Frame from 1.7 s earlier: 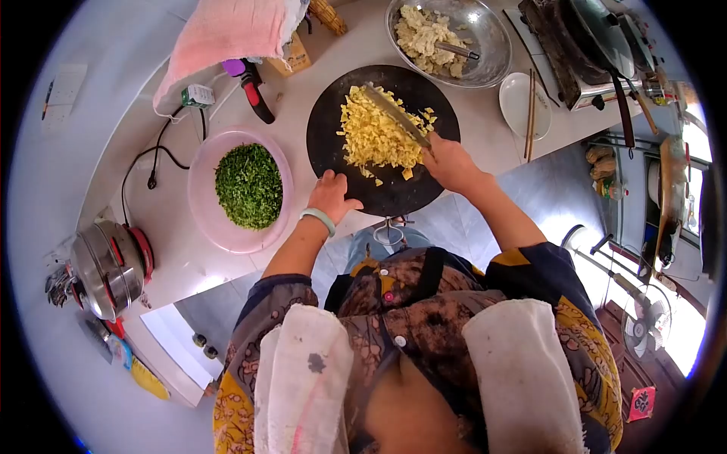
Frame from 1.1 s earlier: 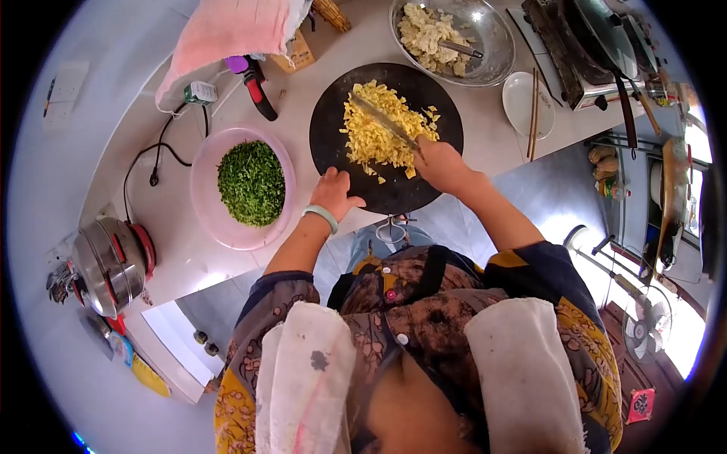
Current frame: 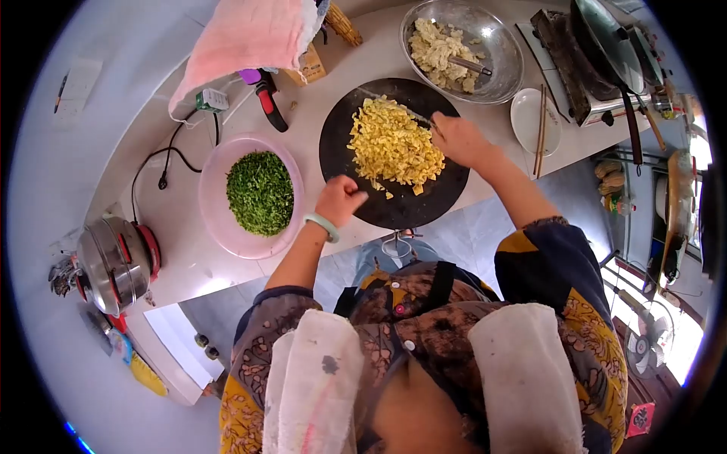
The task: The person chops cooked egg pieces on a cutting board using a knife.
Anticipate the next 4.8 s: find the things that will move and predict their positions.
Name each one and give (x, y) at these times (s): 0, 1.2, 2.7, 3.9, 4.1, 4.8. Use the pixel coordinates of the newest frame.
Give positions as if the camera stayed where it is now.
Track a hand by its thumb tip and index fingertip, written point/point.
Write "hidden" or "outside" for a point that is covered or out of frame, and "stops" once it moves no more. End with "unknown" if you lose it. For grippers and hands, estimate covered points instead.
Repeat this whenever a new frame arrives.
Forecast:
steel kitchen cleaver: (396, 107) (409, 135) (389, 145) (404, 142) (411, 138) (396, 139)
pile of chopped yellow egg: (393, 145) (410, 157) (398, 153) stops
left hand: (362, 199)/(350, 188) (386, 148)/(382, 135) (367, 177)/(367, 165) (360, 193)/(359, 182) (360, 195)/(358, 183) (371, 182)/(364, 173)
right hand: (435, 132)/(442, 126) (447, 165)/(454, 162) (418, 180)/(424, 177) (428, 179)/(436, 178) (432, 175)/(440, 174) (417, 176)/(425, 171)

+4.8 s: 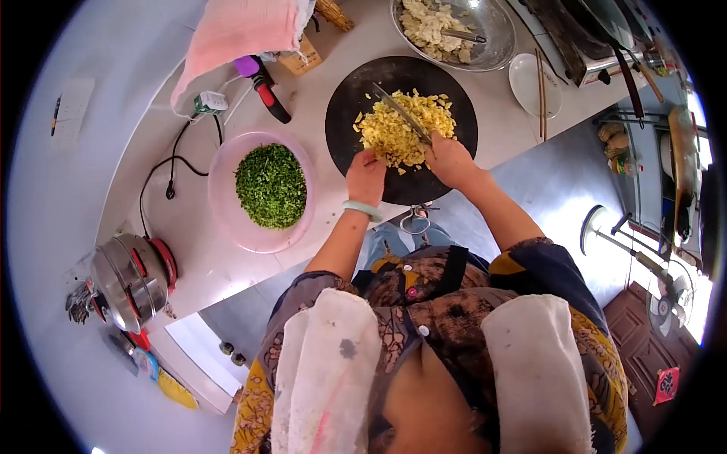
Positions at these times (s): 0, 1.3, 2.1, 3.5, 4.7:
steel kitchen cleaver: (402, 113) (369, 133) (363, 137) (366, 134) (373, 128)
left hand: (382, 160)/(373, 152) (361, 166)/(349, 152) (356, 172)/(344, 157) (357, 168)/(346, 152) (356, 176)/(347, 158)
right hand: (427, 148)/(435, 143) (390, 173)/(401, 169) (382, 175)/(393, 171) (381, 174)/(392, 172) (393, 172)/(406, 168)

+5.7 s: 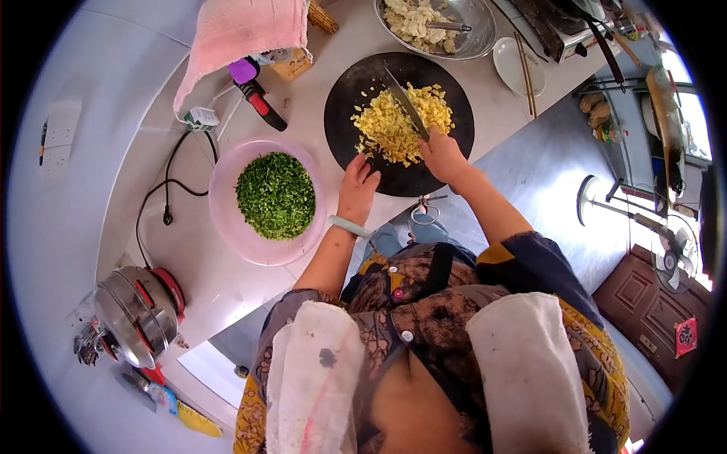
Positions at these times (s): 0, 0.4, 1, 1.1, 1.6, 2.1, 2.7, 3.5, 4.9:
steel kitchen cleaver: (406, 103) (416, 104) (402, 105) (394, 111) (400, 106) (388, 114) (386, 113) (405, 100) (395, 120)
left hand: (377, 173)/(363, 155) (365, 198)/(359, 179) (245, 314)/(243, 306) (254, 330)/(255, 326) (289, 337)/(293, 342) (314, 334)/(312, 332) (325, 336)/(325, 334) (322, 326)/(322, 323) (331, 329)/(330, 327)
right hand: (421, 142)/(432, 141) (429, 140)/(440, 140) (419, 145)/(430, 143) (410, 147)/(422, 142) (418, 142)/(428, 138) (418, 147)/(426, 138) (421, 136)/(427, 129) (441, 126)/(444, 122) (437, 141)/(442, 135)

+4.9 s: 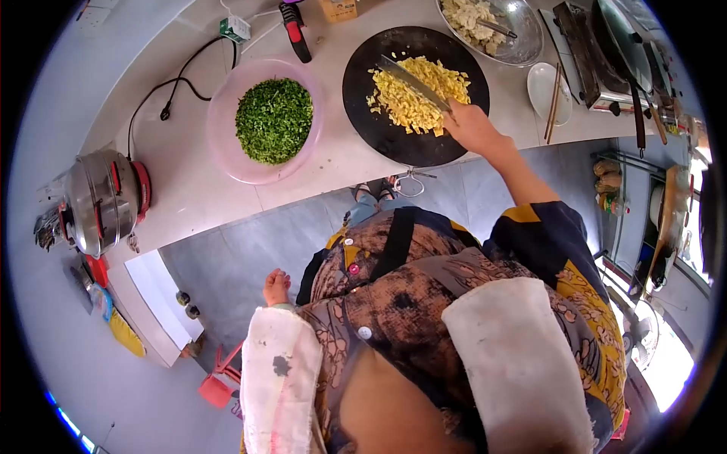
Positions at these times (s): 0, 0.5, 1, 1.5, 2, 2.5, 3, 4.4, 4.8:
steel kitchen cleaver: (415, 84) (420, 133) (419, 97) (421, 79) (427, 73) (447, 68) (444, 74) (454, 74) (437, 73)
left hand: (280, 271)/(279, 269) (282, 265)/(281, 263) (285, 263)/(283, 260) (283, 258)/(282, 255) (283, 254)/(282, 251) (282, 262)/(282, 260) (261, 238)/(261, 235) (256, 241)/(256, 238) (258, 248)/(258, 246)
right hand: (447, 116)/(453, 114) (462, 146)/(465, 141) (465, 110)/(467, 104) (452, 103)/(458, 101) (457, 103)/(463, 101) (469, 107)/(476, 106) (453, 115)/(461, 114) (457, 111)/(466, 115) (446, 113)/(454, 115)

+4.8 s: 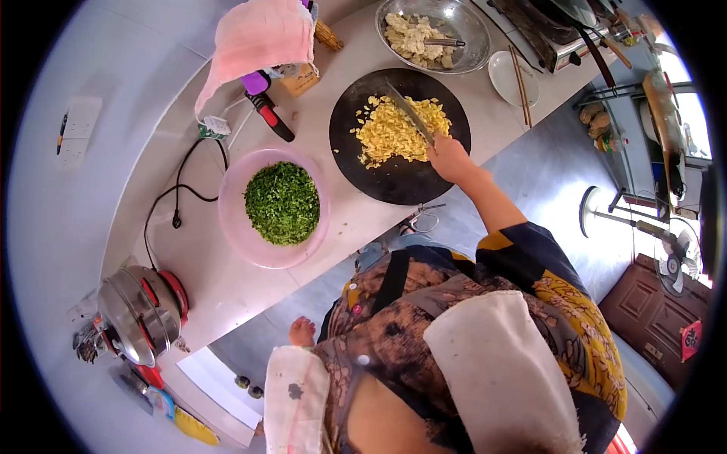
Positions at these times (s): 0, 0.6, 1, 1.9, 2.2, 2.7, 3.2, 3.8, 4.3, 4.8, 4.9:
steel kitchen cleaver: (410, 112) (390, 103) (384, 108) (415, 110) (404, 111) (387, 117) (376, 119) (350, 141) (342, 151) (384, 126) (390, 120)
left hand: (306, 321)/(305, 318) (303, 316)/(303, 314) (304, 317)/(304, 315) (308, 320)/(307, 317) (305, 316)/(305, 315) (303, 318)/(302, 316) (296, 317)/(296, 314) (290, 319)/(289, 317) (287, 321)/(287, 319) (287, 316)/(288, 314) (287, 315)/(288, 313)
right hand: (432, 146)/(438, 144) (415, 137)/(422, 135) (409, 137)/(414, 131) (431, 144)/(440, 142) (420, 145)/(429, 143) (404, 149)/(413, 148) (395, 154)/(406, 151) (371, 178)/(382, 173) (364, 181)/(376, 179) (403, 161)/(413, 158) (407, 157)/(417, 155)

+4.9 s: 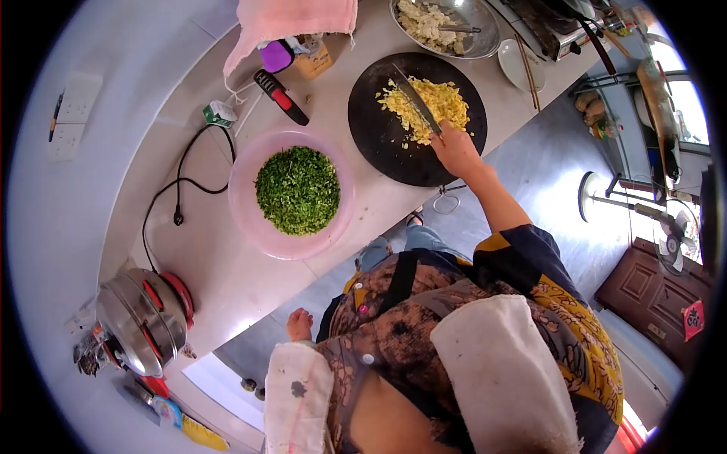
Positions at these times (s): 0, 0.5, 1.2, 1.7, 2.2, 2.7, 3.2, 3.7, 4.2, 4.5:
steel kitchen cleaver: (416, 100) (419, 99) (414, 93) (398, 104) (393, 109) (391, 108) (405, 108) (406, 114) (394, 118) (406, 107)
right hand: (434, 136)/(443, 134) (436, 135)/(444, 135) (430, 128)/(439, 128) (419, 136)/(427, 133) (416, 140)/(425, 136) (415, 143)/(423, 138) (424, 141)/(433, 139) (425, 151)/(434, 148) (417, 151)/(426, 147) (425, 141)/(436, 140)

